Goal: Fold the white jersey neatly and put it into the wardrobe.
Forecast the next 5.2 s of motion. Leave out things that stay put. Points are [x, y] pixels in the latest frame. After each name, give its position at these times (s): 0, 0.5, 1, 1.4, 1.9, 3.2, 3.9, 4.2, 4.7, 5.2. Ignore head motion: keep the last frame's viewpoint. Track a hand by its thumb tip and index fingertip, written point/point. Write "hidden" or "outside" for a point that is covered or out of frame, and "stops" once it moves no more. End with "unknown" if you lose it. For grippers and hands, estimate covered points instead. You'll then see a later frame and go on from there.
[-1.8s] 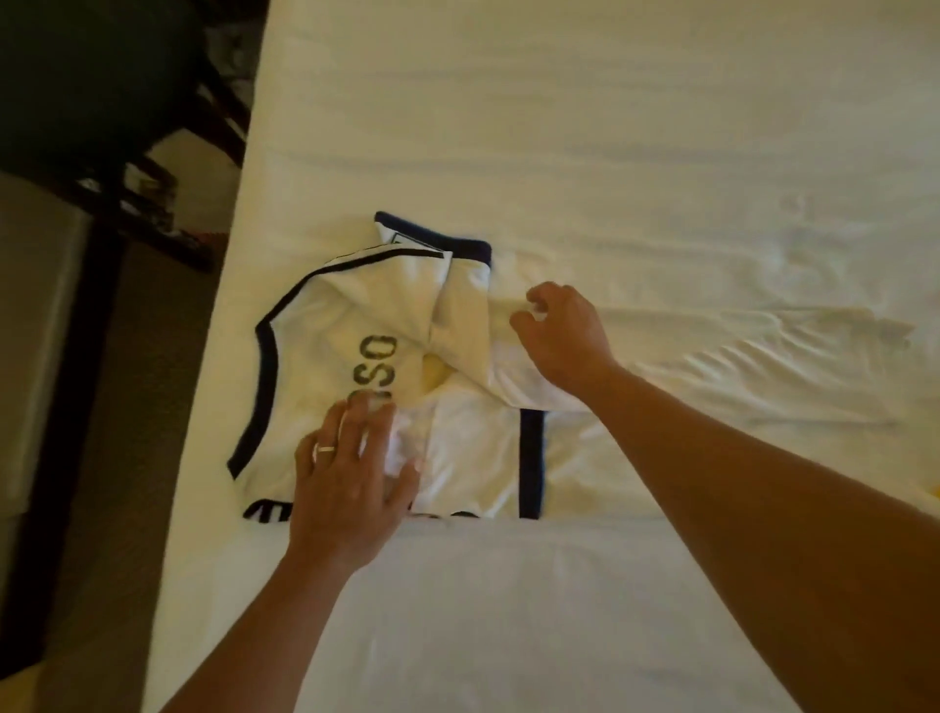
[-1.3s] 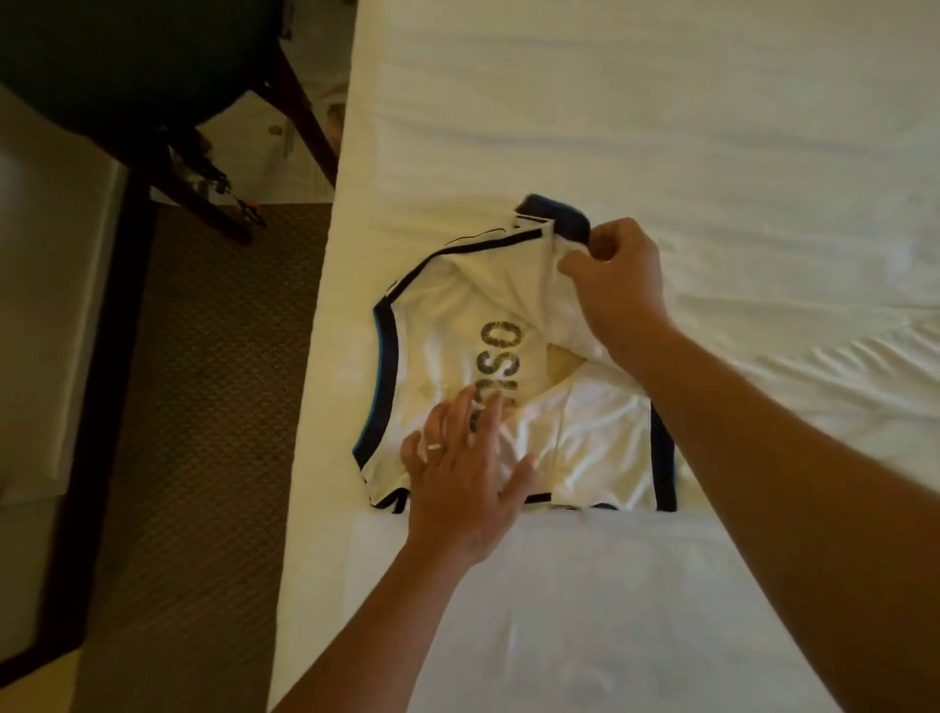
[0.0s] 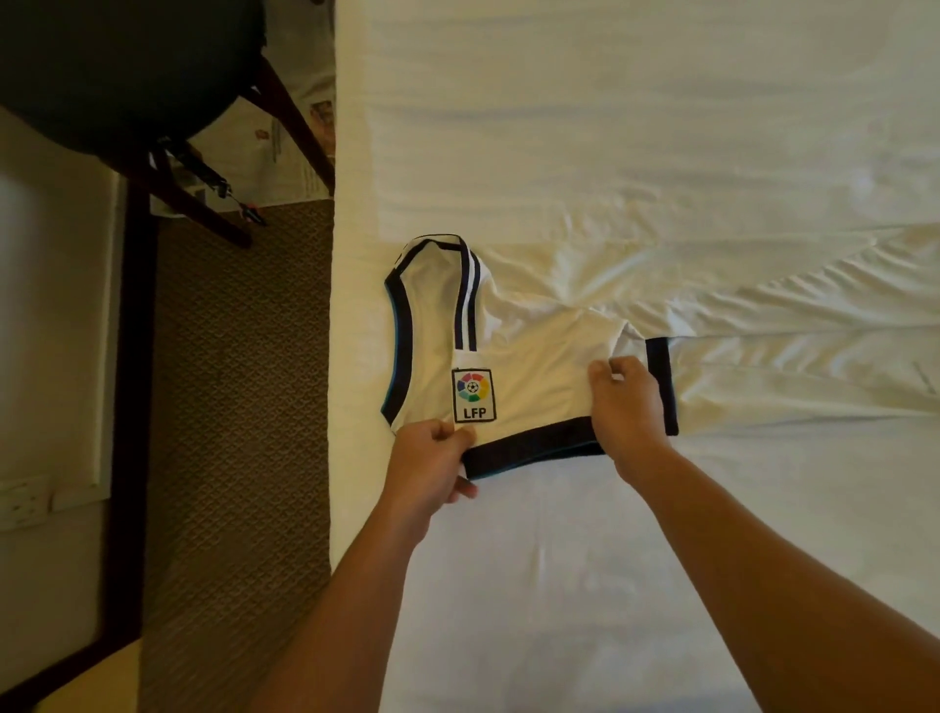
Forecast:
white jersey with navy trim: [609, 338] [604, 343] [590, 346] [567, 354] [612, 340] [638, 338] [633, 338] [631, 338] [638, 346] [671, 338]
left hand: [469, 426]/[471, 433] [415, 272]/[408, 254] [400, 237]/[402, 240] [430, 245]/[410, 242] [473, 312]/[454, 260] [477, 265]/[461, 269] [460, 220]/[449, 242] [477, 241]/[456, 227] [590, 322]/[563, 275] [836, 403]/[827, 381]
right hand: [603, 359]/[598, 363] [462, 288]/[491, 279] [425, 322]/[426, 310] [529, 256]/[528, 239] [513, 370]/[522, 320] [620, 252]/[629, 264] [650, 243]/[648, 262] [647, 232]/[669, 221] [629, 303]/[624, 277] [912, 275]/[906, 263]

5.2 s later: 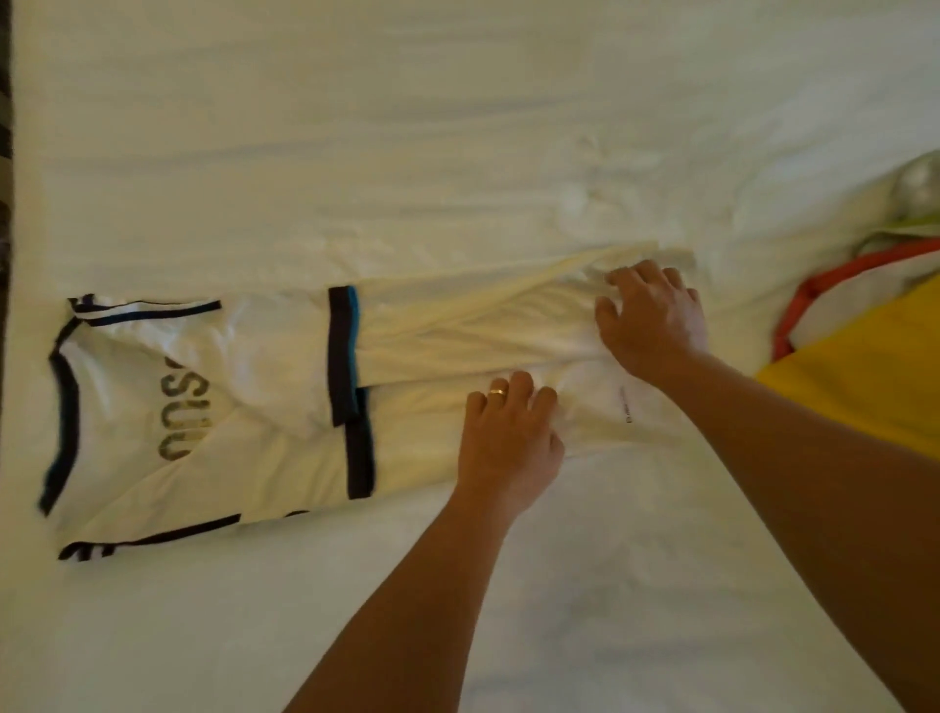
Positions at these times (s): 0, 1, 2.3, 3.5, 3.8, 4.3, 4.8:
white jersey with navy trim: [367, 390] [388, 384] [120, 437] [214, 410] [214, 410] [239, 405] [204, 411]
left hand: [542, 442]/[537, 417] [659, 422]/[657, 412] [64, 524]/[62, 521] [184, 381]/[145, 324] [205, 491]/[184, 430] [166, 353]/[159, 300] [95, 319]/[83, 342]
right hand: [606, 300]/[613, 283] [637, 265]/[636, 262] [86, 325]/[97, 329] [266, 359]/[300, 309] [293, 444]/[310, 385] [325, 319]/[311, 272] [317, 297]/[309, 307]

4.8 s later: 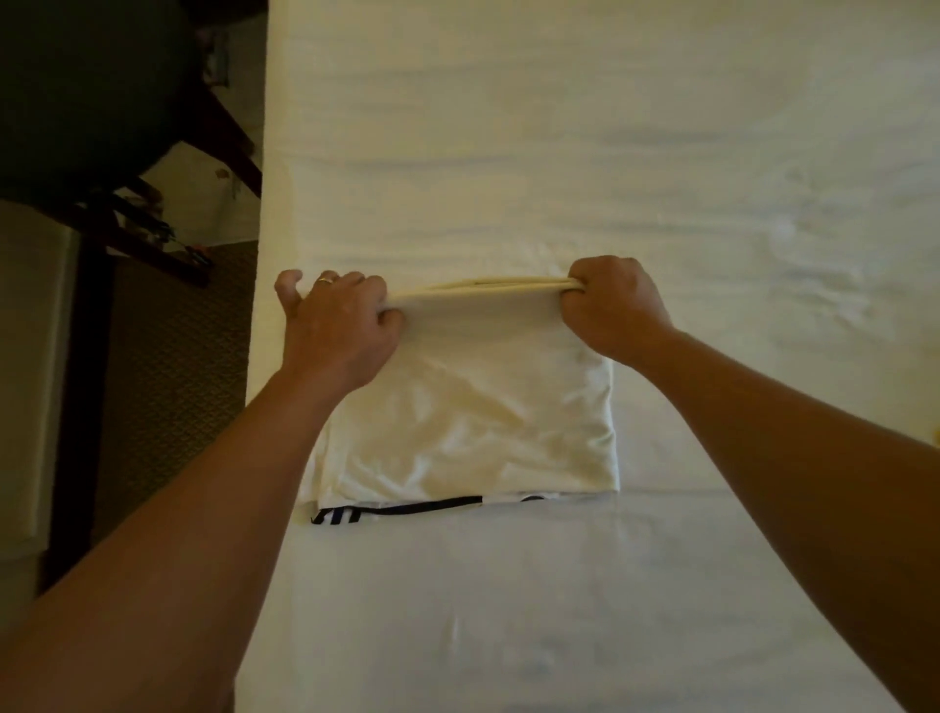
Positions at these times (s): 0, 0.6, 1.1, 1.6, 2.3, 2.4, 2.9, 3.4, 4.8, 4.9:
white jersey with navy trim: [467, 394] [506, 411] [514, 518] [516, 527] [518, 523] [520, 524] [508, 569] outside hidden hidden
left hand: [386, 299]/[374, 320] [424, 522]/[414, 510] [502, 600]/[466, 578] [452, 502]/[418, 455] [437, 518]/[429, 519] [435, 516]/[427, 514] [406, 551]/[401, 541] outside unknown
right hand: [583, 296]/[574, 305] [670, 437]/[664, 438] [640, 554]/[634, 541] [606, 475]/[622, 419] [625, 472]/[632, 464] [622, 472]/[638, 458] [627, 501]/[642, 476] outside unknown

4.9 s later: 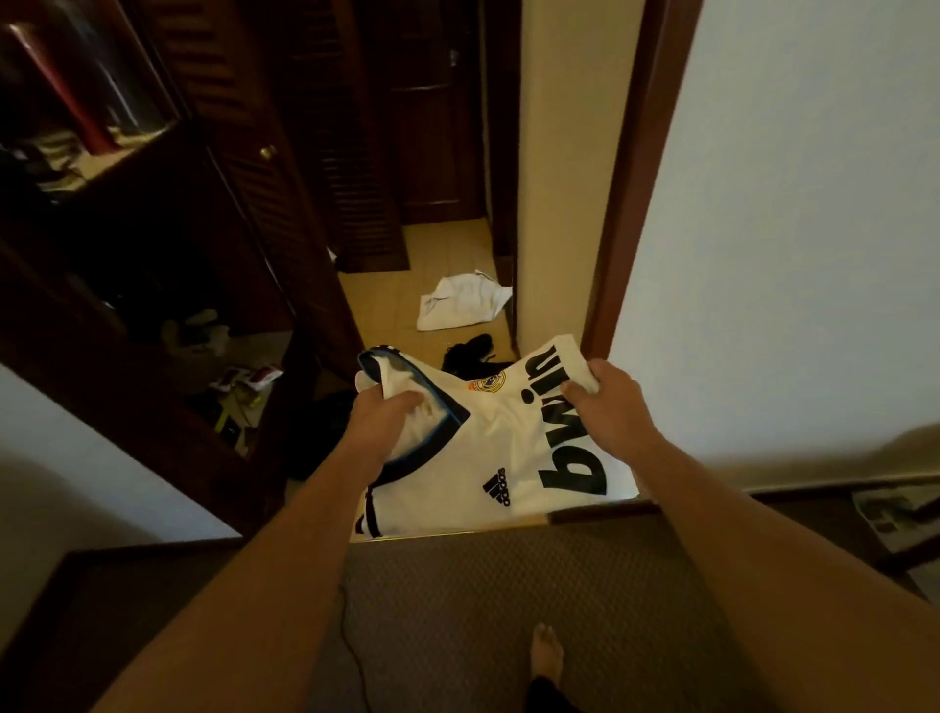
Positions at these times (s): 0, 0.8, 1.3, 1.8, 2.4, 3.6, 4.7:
white jersey with navy trim: [495, 444] [409, 271] [391, 217] [399, 178] [361, 151] [271, 141] [234, 258]
left hand: [419, 396]/[412, 391] [360, 249]/[352, 246] [355, 190]/[355, 198] [368, 158]/[366, 163] [326, 131]/[321, 143] [249, 131]/[244, 142] [221, 256]/[210, 257]
right hand: [565, 380]/[573, 373] [453, 233]/[455, 235] [430, 189]/[432, 191] [430, 152]/[432, 155] [377, 124]/[379, 124] [271, 130]/[260, 126] [228, 242]/[218, 239]

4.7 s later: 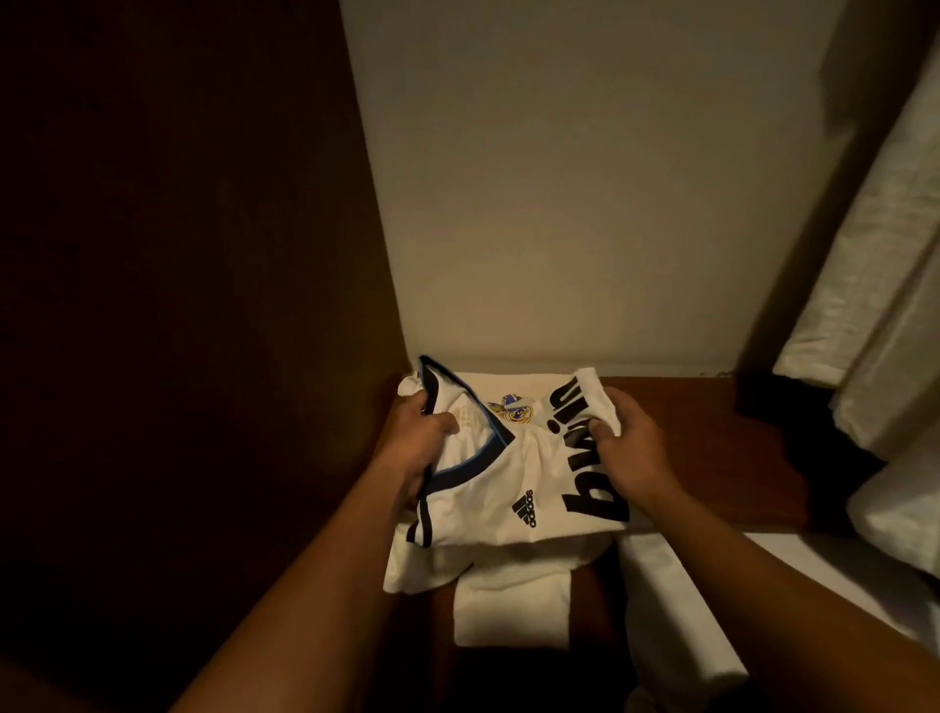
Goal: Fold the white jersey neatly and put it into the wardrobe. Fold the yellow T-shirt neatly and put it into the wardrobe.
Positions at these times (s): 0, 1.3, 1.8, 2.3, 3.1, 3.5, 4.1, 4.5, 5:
white jersey with navy trim: [514, 463] [501, 424] [505, 415] [505, 415] [505, 415] [505, 415] hidden hidden hidden
left hand: [461, 429]/[462, 402] [492, 450]/[474, 417] [494, 462]/[481, 441] [540, 354]/[519, 352] unknown
right hand: [599, 422]/[597, 393] [584, 430]/[601, 412] [568, 446]/[561, 439] [601, 335]/[609, 352] unknown

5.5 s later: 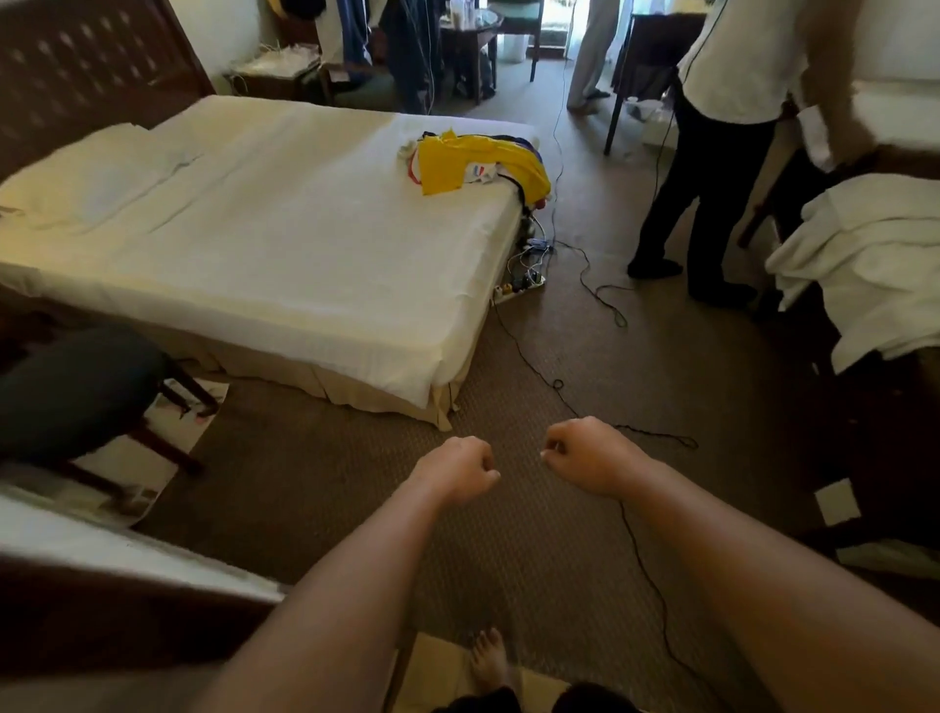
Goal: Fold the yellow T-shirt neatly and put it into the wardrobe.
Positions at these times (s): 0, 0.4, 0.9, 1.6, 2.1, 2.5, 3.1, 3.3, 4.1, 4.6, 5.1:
yellow T-shirt: [479, 157] [479, 157] [479, 157] [479, 157] [479, 157] [469, 156] [441, 132] [449, 109] [374, 90] [356, 71] [345, 54]
left hand: [499, 472]/[492, 468] [501, 322]/[494, 325] [511, 221]/[506, 227] [455, 128]/[451, 135] [435, 113]/[432, 121] [431, 135]/[431, 140] [413, 119]/[410, 126] [397, 106]/[393, 110] [342, 31]/[340, 42] outside/[314, 7] outside/[300, 8]
right hand: [543, 453]/[547, 461] [542, 314]/[543, 320] [546, 202]/[547, 208] [483, 124]/[486, 131] [461, 111]/[463, 117] [457, 141]/[456, 140] [422, 109]/[421, 109] [403, 88]/[401, 77] [344, 11]/[355, 21] [338, 24]/[330, 22] outside

